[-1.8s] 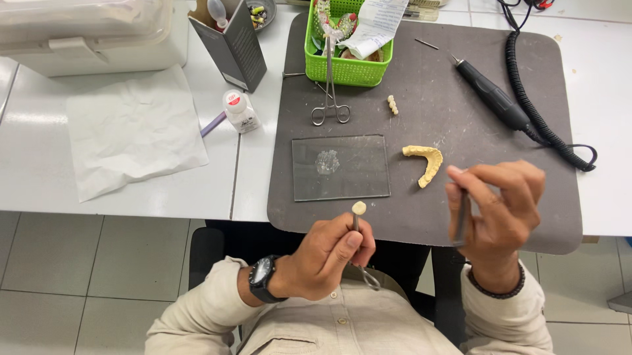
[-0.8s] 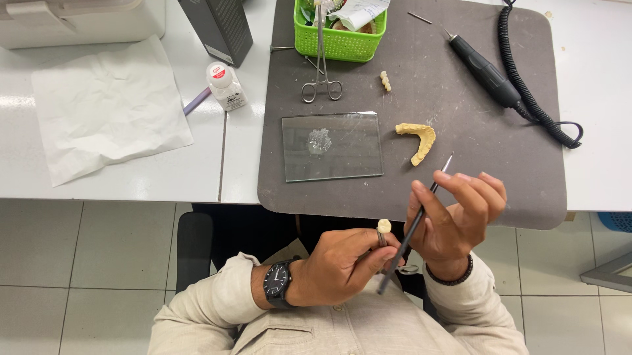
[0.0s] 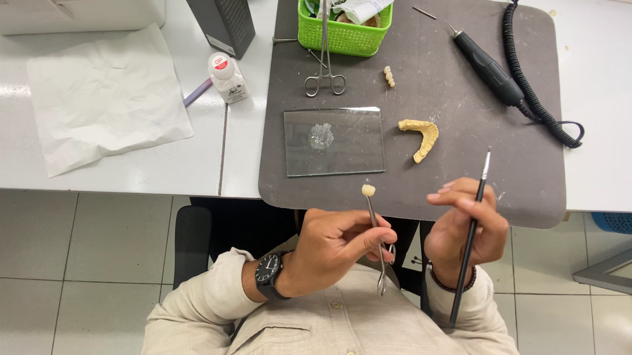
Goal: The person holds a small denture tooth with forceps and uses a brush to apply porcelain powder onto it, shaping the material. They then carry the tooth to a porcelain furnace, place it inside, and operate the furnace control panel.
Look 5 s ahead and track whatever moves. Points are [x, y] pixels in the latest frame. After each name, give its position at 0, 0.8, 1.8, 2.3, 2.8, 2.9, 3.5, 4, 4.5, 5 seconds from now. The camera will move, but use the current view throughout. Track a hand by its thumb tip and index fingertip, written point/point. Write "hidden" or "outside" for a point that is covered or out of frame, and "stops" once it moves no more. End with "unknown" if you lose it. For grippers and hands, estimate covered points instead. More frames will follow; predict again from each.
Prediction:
steel forceps with large molar crown: [376, 235] outside outside hidden outside outside outside outside outside outside
thin black brush: [472, 232] [297, 70] outside hidden outside outside hidden hidden hidden hidden
left hand: [386, 232]/[390, 229] outside unknown
right hand: [455, 219]/[461, 204] [269, 66]/[274, 44] outside unknown

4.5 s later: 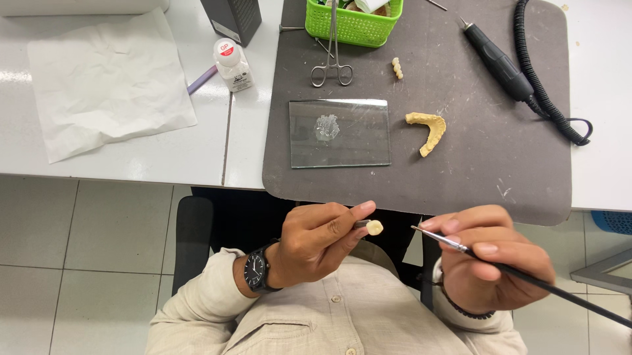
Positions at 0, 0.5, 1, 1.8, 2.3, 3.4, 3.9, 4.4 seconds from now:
steel forceps with large molar crown: [357, 227] [336, 189] [325, 178] [285, 166] [274, 190] [21, 124] [13, 157] [32, 161]
thin black brush: [513, 271] [483, 233] [460, 214] [391, 187] [320, 162] [600, 75] outside [374, 1]
left hand: [365, 232]/[371, 206] [341, 194]/[343, 168] [331, 185]/[333, 158] [295, 169]/[298, 147] [284, 179]/[303, 157] [1, 101]/[42, 83] [1, 137]/[43, 126] [19, 141]/[55, 120]
right hand: [482, 272]/[481, 244] [438, 225]/[445, 201] [407, 203]/[419, 182] [361, 176]/[373, 162] [325, 123]/[329, 109] [558, 49]/[540, 35] outside outside

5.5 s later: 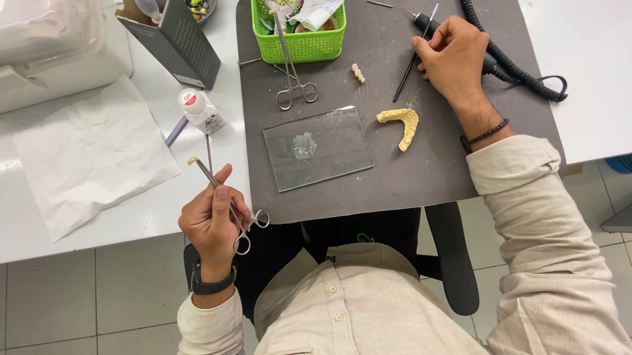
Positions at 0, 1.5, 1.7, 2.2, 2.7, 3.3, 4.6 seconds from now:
steel forceps with large molar crown: [225, 199] [212, 196] [208, 195] [206, 190] [183, 200] [172, 206] outside
thin black brush: [416, 53] [372, 53] [368, 51] [351, 34] [330, 19] stops
steel forceps with small tooth: [288, 62] [288, 62] [288, 62] [288, 62] [288, 62] [288, 62] [265, 94]
left hand: [223, 188]/[230, 170] [208, 182]/[221, 169] [206, 182]/[215, 165] [202, 175]/[213, 159] [182, 185]/[195, 164] [170, 194]/[188, 165] outside
right hand: [416, 37]/[433, 48] [375, 64]/[367, 53] [371, 66]/[365, 49] [365, 67]/[359, 37] [423, 14]/outside outside [215, 82]/[229, 78]

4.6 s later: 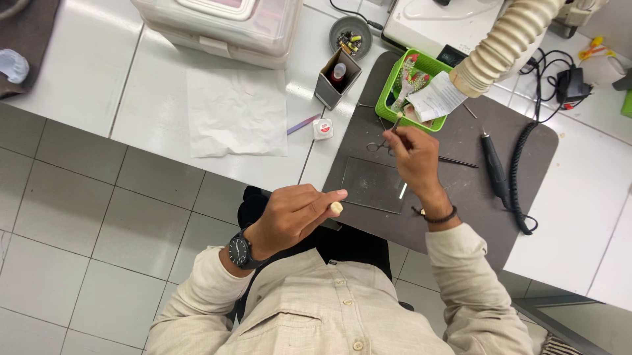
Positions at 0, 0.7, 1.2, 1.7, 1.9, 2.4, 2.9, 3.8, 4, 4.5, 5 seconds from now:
steel forceps with large molar crown: [321, 210] [334, 242] [161, 254] outside outside outside hidden hidden hidden hidden hidden
steel forceps with small tooth: [391, 133] [410, 239] [269, 235] outside outside outside outside hidden hidden hidden hidden
left hand: [337, 211]/[342, 192] [354, 245]/[361, 227] [182, 254]/[164, 227] outside outside outside unknown
right hand: [385, 134]/[391, 135] [403, 244]/[423, 242] [241, 241]/[255, 239] outside outside outside unknown

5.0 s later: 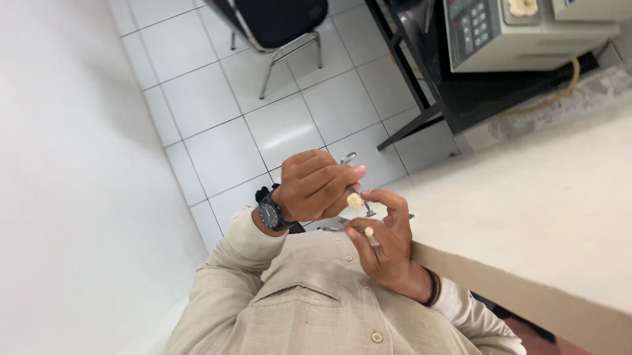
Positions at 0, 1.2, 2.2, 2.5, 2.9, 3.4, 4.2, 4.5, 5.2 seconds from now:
steel forceps with large molar crown: [350, 183] outside outside outside outside outside outside outside outside
steel forceps with small tooth: [354, 228] [364, 6] outside outside outside outside outside outside outside
black chair with chrome frame: [276, 20] [276, 20] [276, 20] [276, 20] [276, 20] [276, 20] [276, 20] [276, 20] [261, 4]
left hand: [355, 180]/[358, 172] outside outside outside outside outside outside outside outside
right hand: [345, 232]/[349, 227] [362, 5]/[367, 8] outside outside outside outside outside outside outside/[510, 5]

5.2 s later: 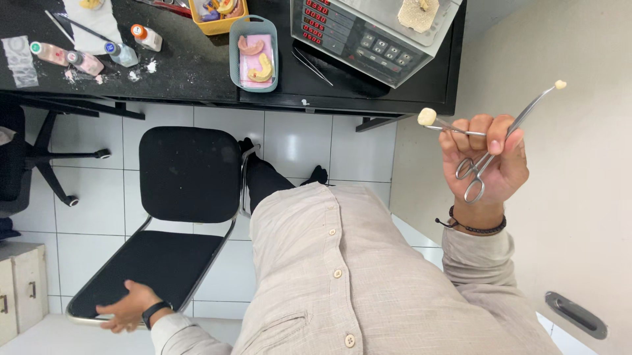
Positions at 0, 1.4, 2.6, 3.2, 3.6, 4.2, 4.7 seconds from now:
steel forceps with large molar crown: [461, 131] [409, 129] [278, 134] [243, 134] [243, 131] [249, 117] [229, 111]
steel forceps with small tooth: [506, 136] [446, 135] [307, 147] [292, 155] [278, 134] [278, 112] [256, 104]
black chair with chrome frame: [178, 212] [197, 222] [227, 123] hidden hidden hidden hidden
left hand: [119, 275]/[80, 308] [172, 283]/[134, 303] [280, 143]/[283, 129] [247, 138]/[251, 140] [253, 134]/[251, 136] [267, 119]/[250, 120] [249, 110]/[232, 116]
right hand: [524, 131]/[493, 159] [458, 126]/[439, 147] [315, 138]/[306, 150] [292, 152]/[287, 152] [273, 135]/[277, 131] [270, 115]/[275, 109] [260, 116]/[266, 103]

